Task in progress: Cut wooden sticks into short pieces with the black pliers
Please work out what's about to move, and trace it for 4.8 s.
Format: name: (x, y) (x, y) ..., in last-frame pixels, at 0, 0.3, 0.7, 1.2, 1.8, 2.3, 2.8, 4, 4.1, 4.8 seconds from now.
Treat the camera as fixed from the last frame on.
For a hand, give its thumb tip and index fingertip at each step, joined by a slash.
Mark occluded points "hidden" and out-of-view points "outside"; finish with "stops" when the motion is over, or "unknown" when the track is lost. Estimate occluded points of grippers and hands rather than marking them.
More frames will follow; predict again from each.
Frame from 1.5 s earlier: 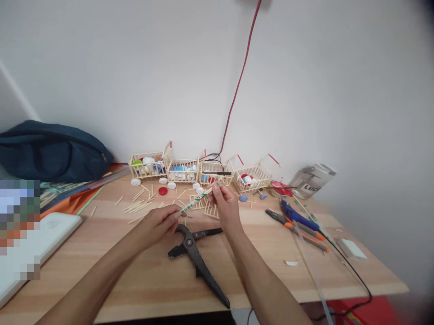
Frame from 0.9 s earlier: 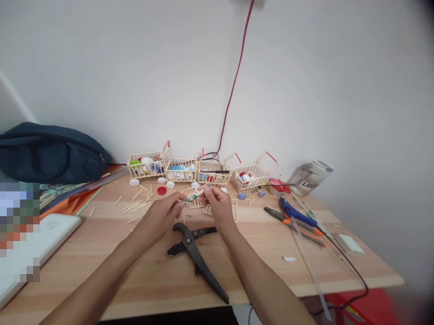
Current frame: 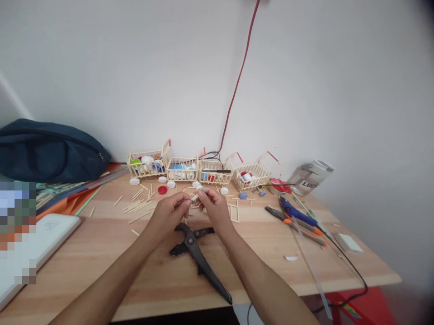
green-printed chopstick wrapper: (194, 199) (194, 198) (193, 201) (190, 197) (140, 165) (185, 202) (186, 202) (185, 204) (186, 204) (193, 212)
left hand: (191, 202)/(193, 207) (190, 203)/(190, 211) (191, 205)/(189, 212) (177, 203)/(178, 207) (140, 180)/(139, 182) (182, 205)/(181, 209) (185, 207)/(183, 211) (185, 206)/(186, 214) (186, 206)/(185, 216) (184, 219)/(190, 220)
right hand: (200, 192)/(196, 194) (199, 193)/(195, 197) (198, 194)/(195, 197) (207, 188)/(202, 188) (193, 282)/(192, 232) (200, 199)/(197, 198) (200, 185)/(201, 189) (192, 193)/(192, 202) (194, 193)/(195, 200) (199, 205)/(202, 206)

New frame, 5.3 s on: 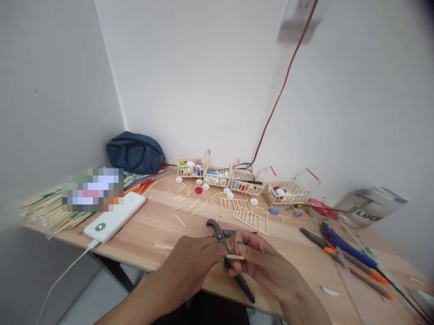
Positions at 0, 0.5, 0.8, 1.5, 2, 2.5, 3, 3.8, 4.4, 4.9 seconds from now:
green-printed chopstick wrapper: (231, 256) (237, 315) (246, 317) (270, 267) (256, 254) (253, 255) (258, 258) (257, 250) (247, 241) (402, 250)
wooden chopstick: hidden hidden hidden (222, 273) (213, 251) (213, 252) (213, 252) (214, 249) (210, 232) (199, 217)
wooden chopstick: hidden hidden hidden (218, 296) (208, 262) (211, 263) (214, 265) (218, 260) (209, 239) (200, 218)
left hand: (214, 260)/(224, 264) (224, 318)/outside (241, 324)/outside (207, 275)/(210, 279) (203, 248)/(203, 249) (202, 250)/(200, 250) (200, 249)/(199, 248) (203, 245)/(202, 245) (199, 226)/(198, 228) (176, 214)/(174, 213)
right hand: (240, 248)/(240, 253) (251, 301)/(247, 310) (259, 294)/(259, 309) (302, 256)/(301, 257) (284, 253)/(280, 251) (284, 253)/(280, 261) (292, 257)/(293, 279) (292, 252)/(291, 273) (272, 242)/(276, 261) (427, 260)/(420, 262)

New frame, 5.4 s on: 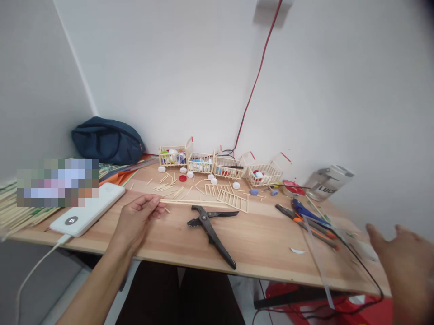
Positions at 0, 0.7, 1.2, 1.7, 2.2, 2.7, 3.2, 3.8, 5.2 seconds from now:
wooden chopstick: (186, 203) (203, 228) (184, 214) (189, 213) (189, 216) (190, 228) (191, 228) (183, 243) (193, 228)
wooden chopstick: (186, 200) (201, 228) (181, 214) (160, 210) (141, 207) stops
short wooden stick piece: hidden hidden hidden hidden hidden (182, 193) (185, 192) (199, 211) (208, 212)
left hand: (161, 200)/(160, 200) (182, 192)/(182, 194) (181, 199)/(181, 205) (147, 197)/(147, 198) (169, 201)/(171, 202) (182, 193)/(185, 196) (188, 192)/(189, 195) (199, 214)/(200, 218) (207, 217)/(203, 222)
right hand: (367, 212)/(381, 211) (210, 237)/(213, 244) (189, 225)/(191, 237) (189, 223)/(190, 233) (189, 224)/(191, 237) (188, 239)/(192, 253) (191, 242)/(195, 257) (205, 217)/(204, 218) (216, 204)/(217, 212)

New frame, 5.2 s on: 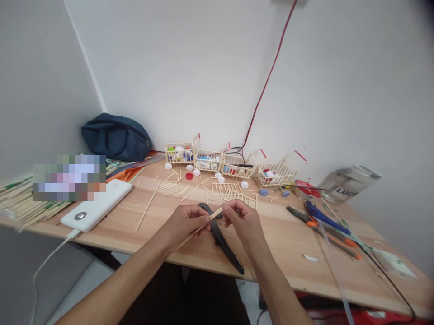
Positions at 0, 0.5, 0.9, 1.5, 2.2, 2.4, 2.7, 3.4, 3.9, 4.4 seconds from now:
wooden chopstick: (199, 228) (192, 225) (195, 208) (200, 193) stops
short wooden stick piece: (216, 213) (211, 205) (209, 198) (206, 187) (206, 190) stops
left hand: (214, 218)/(210, 223) (209, 212)/(205, 216) (205, 203)/(202, 206) (204, 193)/(202, 197) (203, 195)/(202, 198) (201, 197)/(201, 198) (201, 197)/(199, 198) stops
right hand: (224, 205)/(224, 213) (219, 198)/(220, 204) (216, 191)/(217, 197) (213, 182)/(214, 187) (213, 183)/(214, 189) stops

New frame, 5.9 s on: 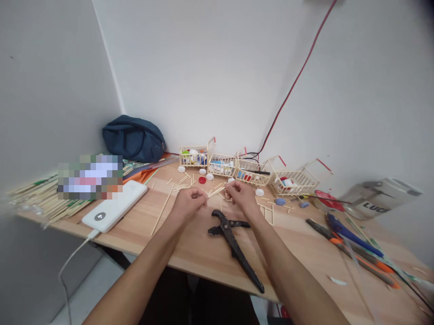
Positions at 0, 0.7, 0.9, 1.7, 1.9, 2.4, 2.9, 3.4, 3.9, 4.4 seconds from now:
black pliers: (231, 238) (231, 237) (240, 222) (230, 193) (230, 195) (232, 197) (232, 198) (229, 196) (227, 202) (219, 195)
wooden chopstick: (208, 196) (204, 189) (206, 186) (218, 177) (217, 178) (220, 181) (222, 182) (221, 184) (219, 187) (211, 181)
left hand: (207, 199)/(206, 200) (203, 191)/(202, 190) (205, 188)/(202, 190) (219, 179)/(216, 181) (218, 181)/(215, 180) (220, 183)/(216, 185) (221, 185)/(218, 187) (218, 187)/(220, 190) (216, 190)/(218, 193) (208, 184)/(209, 187)
right hand: (225, 187)/(225, 193) (235, 253)/(231, 217) (245, 233)/(238, 206) (232, 203)/(224, 185) (231, 206)/(226, 186) (235, 208)/(231, 191) (234, 209)/(230, 198) (228, 203)/(226, 204) (223, 208)/(226, 216) (215, 201)/(223, 212)

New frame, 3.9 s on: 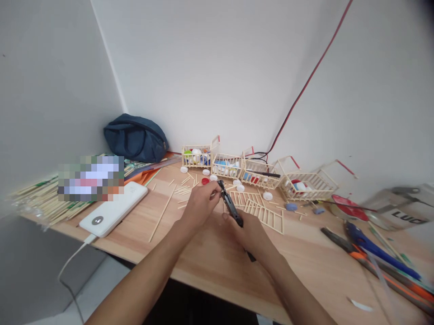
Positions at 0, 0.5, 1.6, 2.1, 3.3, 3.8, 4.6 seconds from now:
black pliers: (231, 208) (222, 199) (235, 196) (240, 182) (223, 206) (220, 211) (224, 210)
wooden chopstick: (222, 191) (214, 185) (224, 175) (223, 159) (211, 195) (207, 202) (209, 200)
left hand: (219, 195)/(221, 198) (211, 188)/(211, 191) (219, 196)/(220, 195) (249, 226)/(246, 221) (204, 202)/(204, 212) (202, 208)/(207, 215) (204, 207)/(204, 220)
right hand: (226, 215)/(230, 224) (218, 207)/(226, 219) (227, 199)/(228, 216) (232, 186)/(230, 200) (224, 215)/(230, 228) (222, 222)/(226, 231) (224, 220)/(233, 233)

